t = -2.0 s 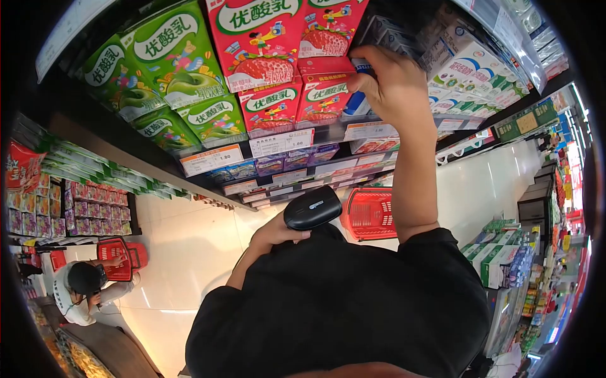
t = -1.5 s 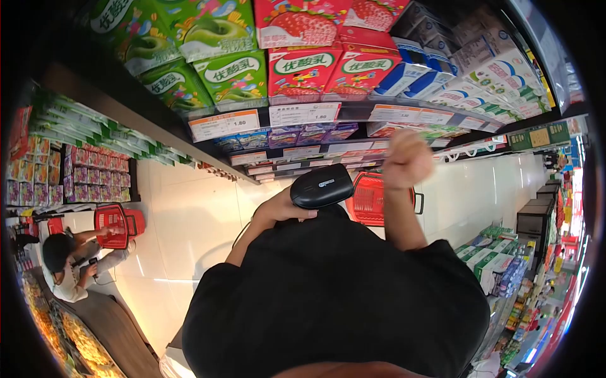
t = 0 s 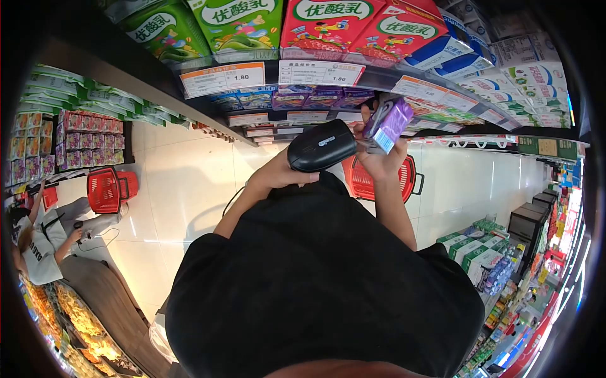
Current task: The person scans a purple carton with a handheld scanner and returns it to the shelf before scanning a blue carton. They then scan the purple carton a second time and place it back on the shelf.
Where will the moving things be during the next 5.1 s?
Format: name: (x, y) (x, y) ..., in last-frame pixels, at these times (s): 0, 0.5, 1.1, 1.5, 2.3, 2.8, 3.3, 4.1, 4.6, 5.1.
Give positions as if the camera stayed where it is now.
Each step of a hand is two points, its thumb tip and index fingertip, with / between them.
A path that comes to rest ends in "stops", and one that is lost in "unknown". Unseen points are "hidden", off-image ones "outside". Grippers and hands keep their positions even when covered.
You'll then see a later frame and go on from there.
black handheld barcode scanner: (322, 146) (320, 142) (329, 151) (329, 151) (329, 153) (331, 163) (334, 165) (332, 158) (323, 155) (323, 156)
purple drink carton: (388, 124) (391, 121) (394, 120) (391, 120) (391, 120) (391, 108) (342, 93) (333, 89) stops
purple drink carton: (353, 99) (353, 99) (353, 99) (353, 99) (353, 99) (353, 99) (353, 99) (353, 99) (358, 97) (376, 104)
left hand: (316, 180)/(323, 146) (317, 176)/(317, 140) (323, 181)/(327, 147) (322, 184)/(327, 148) (323, 185)/(327, 146) (320, 195)/(329, 154) (323, 193)/(330, 159) (321, 190)/(328, 153) (314, 187)/(320, 148) (315, 189)/(319, 151)
right hand: (402, 136)/(379, 103) (406, 126)/(381, 97) (382, 121)/(406, 107) (374, 123)/(406, 105) (373, 123)/(404, 105) (377, 110)/(410, 98) (327, 92)/(342, 71) (349, 104)/(359, 76) (348, 98)/(372, 75) (357, 108)/(386, 100)

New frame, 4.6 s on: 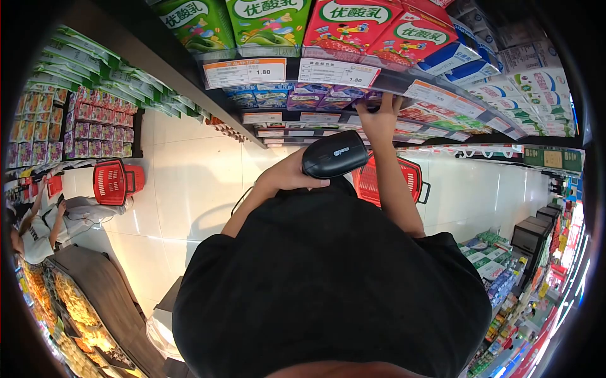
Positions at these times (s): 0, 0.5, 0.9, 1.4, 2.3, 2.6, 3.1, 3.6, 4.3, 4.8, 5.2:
purple drink carton: (371, 100) (389, 108) (387, 134) (388, 128) (387, 125) (386, 126) (387, 127) (388, 126) (388, 127) (391, 102) (378, 99)
right hand: (361, 102)/(385, 80) (369, 111)/(397, 105) (388, 128)/(379, 124) (383, 120)/(400, 122) (379, 121)/(396, 117) (388, 121)/(395, 118) (387, 123)/(393, 119) (383, 124)/(393, 118) (370, 127)/(394, 115) (373, 93)/(405, 93) (359, 100)/(392, 87)

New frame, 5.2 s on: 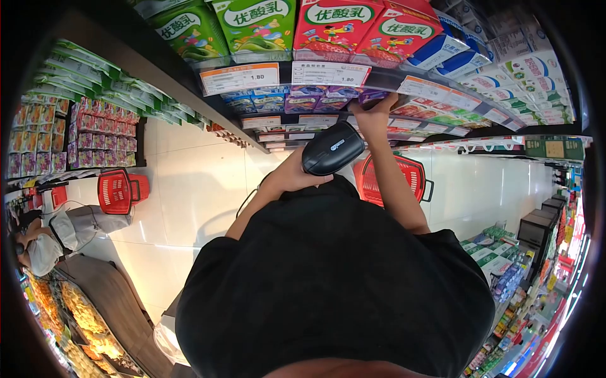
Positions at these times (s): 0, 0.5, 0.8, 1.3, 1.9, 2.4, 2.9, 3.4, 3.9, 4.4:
purple drink carton: (342, 93) (342, 93) (342, 93) (344, 92) (379, 116) (381, 135) (392, 120) stops
left hand: (330, 178)/(329, 158) (338, 180)/(340, 159) (335, 179)/(340, 147) (332, 180)/(331, 157) (332, 180)/(333, 155) (332, 179)/(332, 155) (330, 179)/(330, 156) (332, 181)/(336, 148) stops
right hand: (355, 100)/(387, 85) (353, 106)/(380, 87) (364, 111)/(383, 86) (358, 87)/(357, 78) (398, 118)/(394, 98) (406, 131)/(364, 116) (390, 120)/(390, 111) (374, 126)/(400, 106) stops

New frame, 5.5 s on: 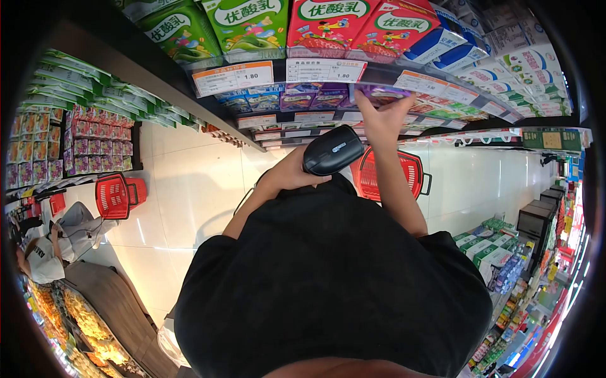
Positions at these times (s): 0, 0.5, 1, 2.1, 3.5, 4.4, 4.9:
black handheld barcode scanner: (333, 150) (335, 153) (340, 157) (340, 156) (319, 139) (337, 154) (338, 156)
purple drink carton: (382, 93) (338, 89) stops
purple drink carton: (352, 101) (352, 101) (352, 101) (368, 99) (381, 99) (396, 124) (391, 123)
left hand: (328, 179)/(333, 154) (330, 182)/(334, 155) (335, 186)/(339, 157) (336, 185)/(339, 157) (321, 168)/(326, 140) (330, 179)/(325, 157) (332, 181)/(331, 156)
right hand: (360, 91)/(394, 77) (341, 85)/(352, 72) (360, 97)/(372, 70) (358, 94)/(363, 86) (361, 104)/(392, 91) (385, 121)/(404, 113) (380, 119)/(396, 110)

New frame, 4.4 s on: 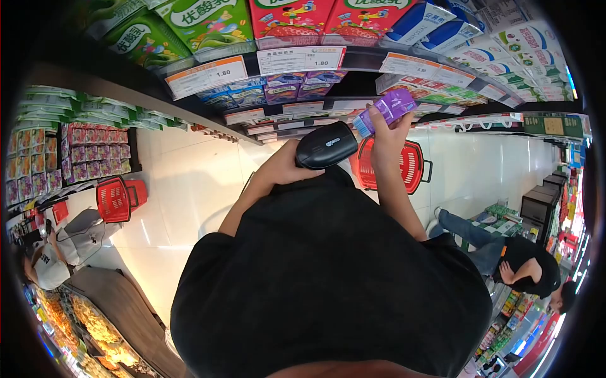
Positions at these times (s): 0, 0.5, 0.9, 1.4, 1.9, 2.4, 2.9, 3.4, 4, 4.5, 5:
black handheld barcode scanner: (327, 146) (327, 148) (326, 147) (322, 143) (327, 139) (325, 149) (324, 153) (369, 165) (349, 141) (376, 123) (330, 117)
purple drink carton: (385, 111) (380, 110) (378, 111) (361, 81) (344, 86) (349, 86) (349, 86) (349, 86) (346, 77) (346, 77) (397, 113)
left hand: (320, 172)/(314, 149) (321, 174)/(320, 148) (319, 173)/(319, 146) (320, 178)/(318, 143) (324, 170)/(325, 136) (326, 173)/(327, 154) (325, 179)/(325, 156) (363, 185)/(365, 162) (355, 162)/(349, 129) (367, 140)/(373, 117) (345, 147)/(342, 122)
right hand: (374, 108)/(395, 99) (369, 106)/(387, 97) (366, 108)/(384, 97) (336, 86)/(374, 67) (334, 104)/(356, 65) (391, 111)/(413, 96) (432, 94)/(446, 92) (399, 114)/(401, 111) (350, 86)/(352, 63) (348, 89)/(355, 67) (406, 125)/(404, 100)

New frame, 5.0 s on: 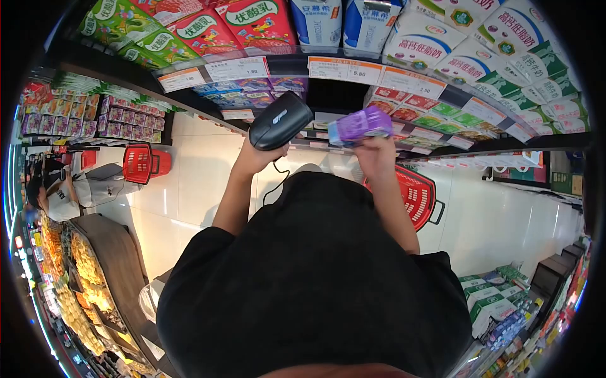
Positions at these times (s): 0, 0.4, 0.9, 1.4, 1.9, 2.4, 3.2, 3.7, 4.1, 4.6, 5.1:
black handheld barcode scanner: (280, 121) (311, 142) (310, 152) (298, 157) (296, 157) (297, 158) (273, 150) (283, 148) (279, 152) stops
purple drink carton: (361, 127) (367, 136) (364, 136) (361, 141) (361, 143) (361, 145) (327, 92) (316, 94) (310, 101) (310, 101) hidden
left hand: (290, 150)/(293, 127) (305, 163)/(303, 116) (293, 157)/(306, 131) (279, 160)/(296, 138) (276, 162)/(292, 141) (278, 163)/(292, 142) (246, 159)/(270, 136) (260, 154)/(279, 132) (256, 159)/(275, 136) stops
right hand: (368, 140)/(372, 115) (388, 131)/(365, 115) stops

